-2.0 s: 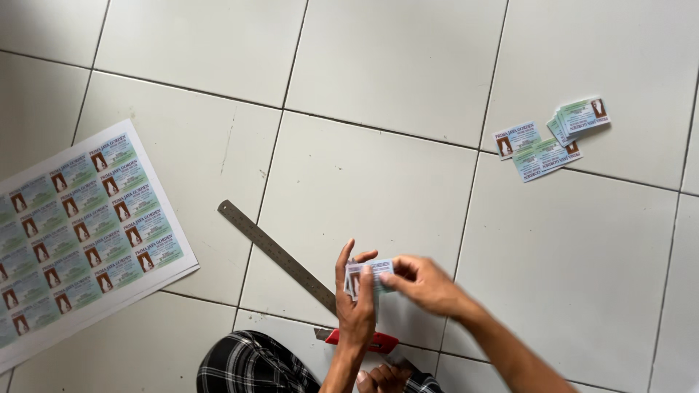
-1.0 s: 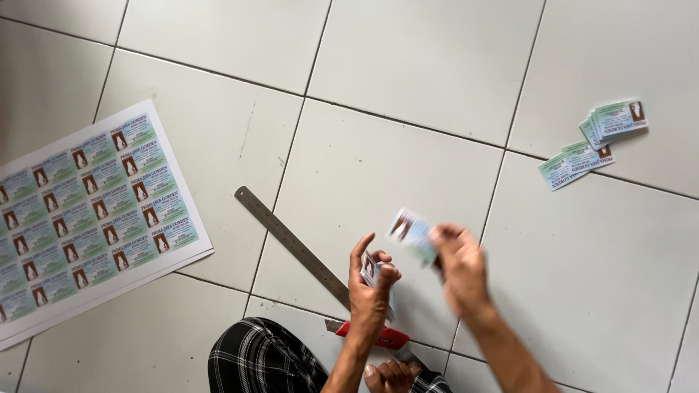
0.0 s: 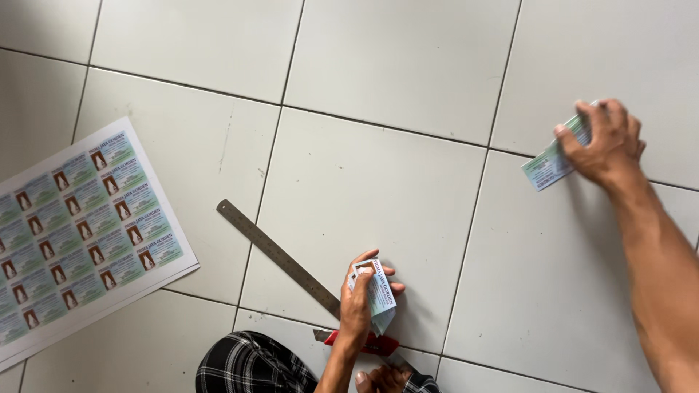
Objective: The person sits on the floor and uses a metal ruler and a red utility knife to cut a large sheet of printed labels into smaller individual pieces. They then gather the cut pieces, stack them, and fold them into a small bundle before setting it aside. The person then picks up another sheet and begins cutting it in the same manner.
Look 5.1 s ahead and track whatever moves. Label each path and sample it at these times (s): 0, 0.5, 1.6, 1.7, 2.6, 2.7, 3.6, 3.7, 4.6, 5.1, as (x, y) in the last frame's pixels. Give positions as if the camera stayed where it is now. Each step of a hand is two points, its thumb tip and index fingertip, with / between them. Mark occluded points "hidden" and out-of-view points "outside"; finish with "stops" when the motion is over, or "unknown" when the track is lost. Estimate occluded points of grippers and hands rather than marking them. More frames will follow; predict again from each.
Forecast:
stack of cut labels: (377, 293) (376, 294) (393, 338) (391, 335) (390, 336) (391, 337) (406, 278) (406, 265) (403, 333) (388, 336)
pile of cut labels: (565, 151) (528, 213) hidden hidden hidden hidden hidden hidden hidden hidden
left hand: (368, 269)/(377, 252) (370, 271)/(380, 253) (391, 289)/(424, 295) (383, 292)/(417, 296) (403, 341)/(391, 267) (405, 346)/(392, 267) (374, 291)/(353, 245) (388, 288)/(358, 242) (390, 338)/(380, 257) (387, 334)/(367, 263)
right hand: (559, 128)/(576, 109) (504, 224)/(519, 183) (397, 344)/(394, 314) (384, 341)/(394, 277) (377, 370)/(395, 279) (374, 374)/(396, 283) (408, 294)/(416, 288) (413, 279)/(421, 276) (410, 339)/(393, 325) (400, 369)/(414, 275)

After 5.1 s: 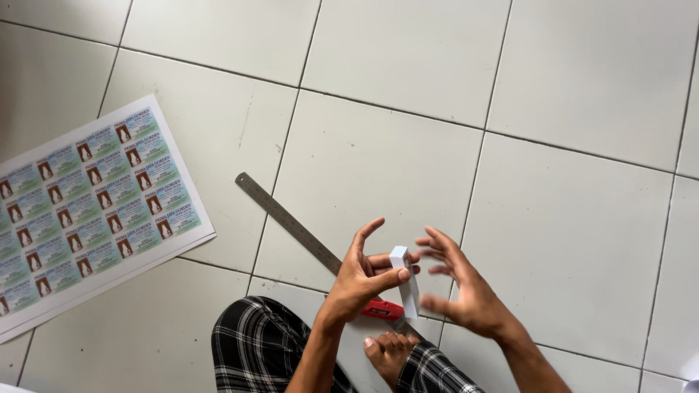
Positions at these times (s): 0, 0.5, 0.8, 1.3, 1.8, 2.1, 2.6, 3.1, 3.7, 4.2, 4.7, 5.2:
stack of cut labels: (405, 281) (405, 294) (402, 288) (396, 275) (404, 270) (407, 259) (411, 234) (423, 260) (405, 271) (413, 282) (418, 268) (414, 256)
left hand: (406, 273)/(383, 222) (410, 280)/(389, 224) (411, 279)/(390, 220) (409, 270)/(384, 216) (414, 268)/(389, 213) (402, 267)/(379, 211) (386, 274)/(419, 232) (413, 265)/(386, 213) (410, 271)/(390, 223) (413, 280)/(391, 225) (413, 266)/(390, 221) (411, 268)/(378, 217)
right hand: (419, 302)/(427, 230) (401, 333)/(413, 242) (401, 326)/(412, 244) (402, 327)/(423, 221) (418, 287)/(399, 293) (413, 282)/(394, 268) (422, 255)/(427, 253) (423, 277)/(411, 271) (422, 299)/(429, 233) (405, 328)/(411, 247) (415, 305)/(423, 243) (401, 296)/(408, 278)

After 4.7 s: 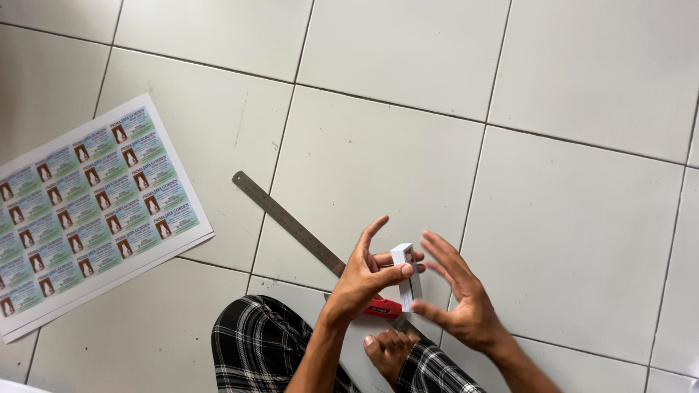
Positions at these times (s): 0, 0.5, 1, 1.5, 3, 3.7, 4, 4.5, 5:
stack of cut labels: (407, 276) (405, 262) (436, 237) (537, 174) (485, 198) stops
metal ruler: (300, 234) (300, 234) (300, 234) (300, 234) (300, 234) (300, 234) (300, 234) (295, 217) (297, 210)
red utility knife: (377, 308) (377, 308) (377, 308) (377, 308) (355, 292) (348, 289) (348, 290) (350, 267) (348, 243)
sheet of printed labels: (90, 214) (90, 214) (90, 214) (90, 214) (41, 232) (34, 234) (40, 244) (47, 221) (120, 191)
left hand: (409, 267)/(388, 220) (408, 268)/(376, 216) (420, 258)/(373, 215) (436, 274)/(366, 217) (200, 225)/(163, 217) (207, 241)/(176, 220) (217, 238)/(182, 217) (224, 228)/(177, 207) (254, 265)/(233, 226)
right hand: (412, 307)/(421, 243) (400, 296)/(406, 278) (432, 260)/(441, 244) (515, 188)/(527, 180) (365, 300)/(363, 273) (365, 298)/(361, 282) (364, 298)/(360, 282) (364, 273)/(363, 264) (346, 260)/(359, 245)

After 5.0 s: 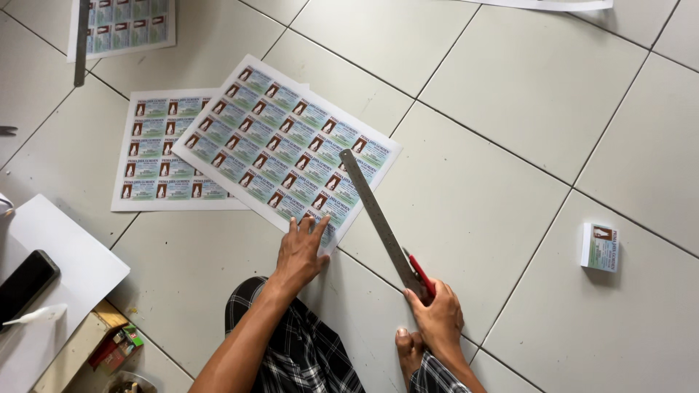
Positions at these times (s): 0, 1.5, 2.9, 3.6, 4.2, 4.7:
metal ruler: (383, 228) (470, 225) (446, 228) (450, 236) (452, 230) (442, 225)
red utility knife: (422, 276) (492, 302) (465, 249) (499, 376) (494, 365) (485, 354)
sheet of printed labels: (286, 153) (392, 230) (410, 240) (421, 240) (437, 222) (426, 207)
left hand: (325, 256)/(326, 216) (383, 307)/(376, 266) (388, 331)/(384, 276) (404, 255)/(388, 239) (446, 209)/(424, 170) (442, 197)/(422, 160)
right hand: (408, 290)/(422, 284) (482, 304)/(484, 301) (457, 255)/(462, 252) (487, 375)/(497, 360) (486, 363)/(491, 349) (473, 352)/(487, 339)

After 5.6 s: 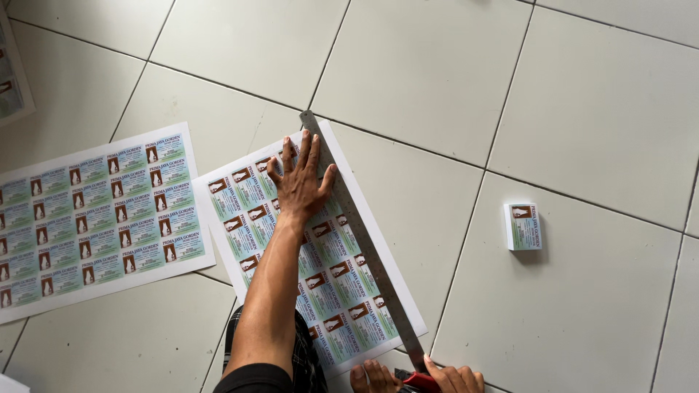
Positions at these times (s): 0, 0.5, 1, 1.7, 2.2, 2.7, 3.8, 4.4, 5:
metal ruler: (365, 241) (365, 240) (362, 238) (360, 233) (360, 232) (361, 236) (360, 232) (360, 229) (356, 224)
red utility knife: (422, 381) (422, 381) (421, 379) (420, 380) (421, 380) (464, 380) (459, 362) (404, 227) (328, 145)
left hand: (333, 167)/(315, 136) (333, 167)/(316, 136) (334, 168)/(317, 136) (333, 167)/(316, 137) (333, 168)/(316, 137) (335, 168)/(316, 137) (333, 167)/(315, 136) (333, 179)/(316, 139) (331, 184)/(310, 134)
right hand: (417, 380)/(429, 357) (424, 373)/(429, 358) (419, 370)/(426, 358) (416, 371)/(426, 356) (414, 370)/(426, 356) (450, 369)/(460, 355) (447, 352)/(458, 347) (397, 236)/(404, 220) (325, 149)/(322, 125)

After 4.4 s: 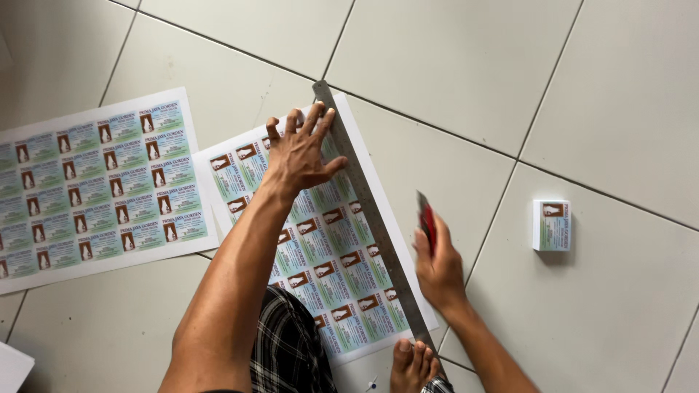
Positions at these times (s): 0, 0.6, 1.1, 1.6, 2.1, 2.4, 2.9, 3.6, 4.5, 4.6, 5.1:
red utility knife: (427, 223) (346, 124) (353, 138) (360, 153) (413, 287) (433, 336) (444, 365) (446, 301) (452, 325) (446, 342) (432, 348)
left hand: (349, 161)/(331, 114) (346, 167)/(325, 109) (342, 174)/(329, 109) (346, 173)/(327, 109) (354, 174)/(331, 106) (356, 171)/(330, 104) (357, 171)/(332, 105) (355, 173)/(331, 107) (345, 180)/(325, 145) (353, 202)/(327, 166) (353, 204)/(331, 172)
right hand: (419, 233)/(427, 214) (343, 129)/(340, 100) (339, 138)/(335, 105) (352, 171)/(349, 139) (401, 304)/(400, 266) (415, 346)/(421, 316) (430, 366)/(431, 341) (423, 308)/(428, 306) (428, 329)/(437, 326) (418, 346)/(439, 339) (413, 353)/(425, 352)

